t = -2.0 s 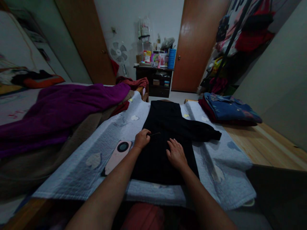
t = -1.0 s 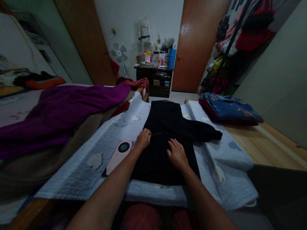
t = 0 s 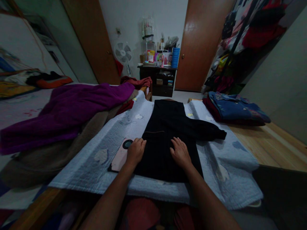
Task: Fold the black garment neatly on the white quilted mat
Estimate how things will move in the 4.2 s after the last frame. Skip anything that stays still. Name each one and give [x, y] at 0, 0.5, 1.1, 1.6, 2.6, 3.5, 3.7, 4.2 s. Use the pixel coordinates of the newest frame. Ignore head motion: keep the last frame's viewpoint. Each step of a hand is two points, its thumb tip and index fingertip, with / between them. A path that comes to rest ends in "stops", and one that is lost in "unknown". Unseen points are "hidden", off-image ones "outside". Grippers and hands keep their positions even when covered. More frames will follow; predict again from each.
left hand: [145, 141]/[145, 145] [162, 158]/[162, 147] [161, 163]/[160, 156] [157, 158]/[156, 147] [158, 133]/[158, 130] [159, 127]/[161, 121] [159, 127]/[160, 121] [163, 115]/[162, 112]

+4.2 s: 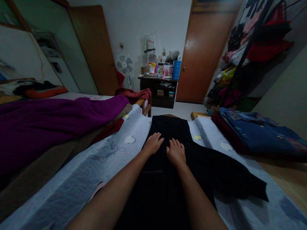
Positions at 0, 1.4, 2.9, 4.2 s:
left hand: [163, 139]/[161, 134] [173, 137]/[172, 132] [176, 141]/[177, 134] [178, 157]/[178, 147]
right hand: [168, 147]/[170, 140] [173, 147]/[174, 141] [180, 145]/[188, 140] [236, 170]/[235, 168]

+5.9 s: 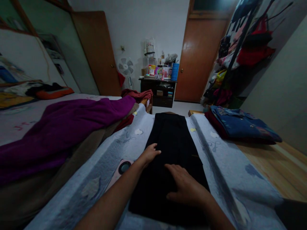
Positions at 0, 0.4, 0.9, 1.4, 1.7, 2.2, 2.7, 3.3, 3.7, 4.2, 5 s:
left hand: [162, 152]/[162, 145] [158, 161]/[156, 147] [161, 180]/[162, 167] [160, 178]/[162, 167] [160, 172]/[164, 162] [172, 178]/[172, 163] [172, 179]/[169, 162] [163, 133]/[166, 130] [167, 125]/[170, 124] [167, 125]/[169, 123] [170, 129]/[170, 125]
right hand: [170, 199]/[165, 166] [182, 191]/[173, 172] [185, 176]/[184, 168] [178, 177]/[178, 167] [179, 170]/[179, 167] [172, 159]/[174, 149] [167, 138]/[167, 131] [164, 142]/[166, 135] stops

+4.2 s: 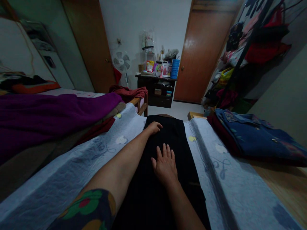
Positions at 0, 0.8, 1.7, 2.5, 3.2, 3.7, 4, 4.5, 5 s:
left hand: [160, 132]/[162, 129] [163, 138]/[164, 132] [160, 139]/[162, 133] [158, 148]/[160, 148] [156, 224]/[157, 195] [151, 229]/[155, 201] outside/[155, 205] outside outside

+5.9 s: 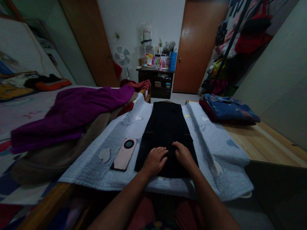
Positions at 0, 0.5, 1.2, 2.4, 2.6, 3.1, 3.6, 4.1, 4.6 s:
left hand: [166, 158]/[169, 151] [168, 157]/[170, 151] [165, 145]/[163, 136] [168, 135]/[165, 127] [167, 131]/[164, 124] [162, 127]/[157, 122] [166, 137]/[162, 128] [165, 146]/[164, 136] [168, 152]/[169, 146]
right hand: [177, 149]/[171, 144] [172, 146]/[174, 138] [172, 146]/[175, 138] [169, 139]/[171, 131] [169, 139]/[170, 131] [169, 139]/[171, 131] [169, 143]/[171, 135] [173, 148]/[174, 140] [175, 147]/[173, 141]

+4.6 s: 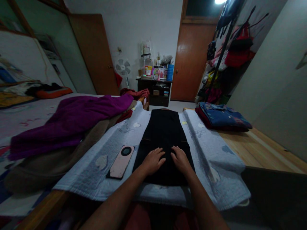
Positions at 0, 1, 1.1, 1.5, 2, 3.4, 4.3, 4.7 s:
right hand: [172, 154]/[170, 147] [167, 157]/[166, 152] [168, 158]/[167, 152] [170, 160]/[169, 153] [171, 159]/[168, 154] [173, 158]/[168, 155] [168, 147]/[168, 140] [167, 149]/[169, 141]

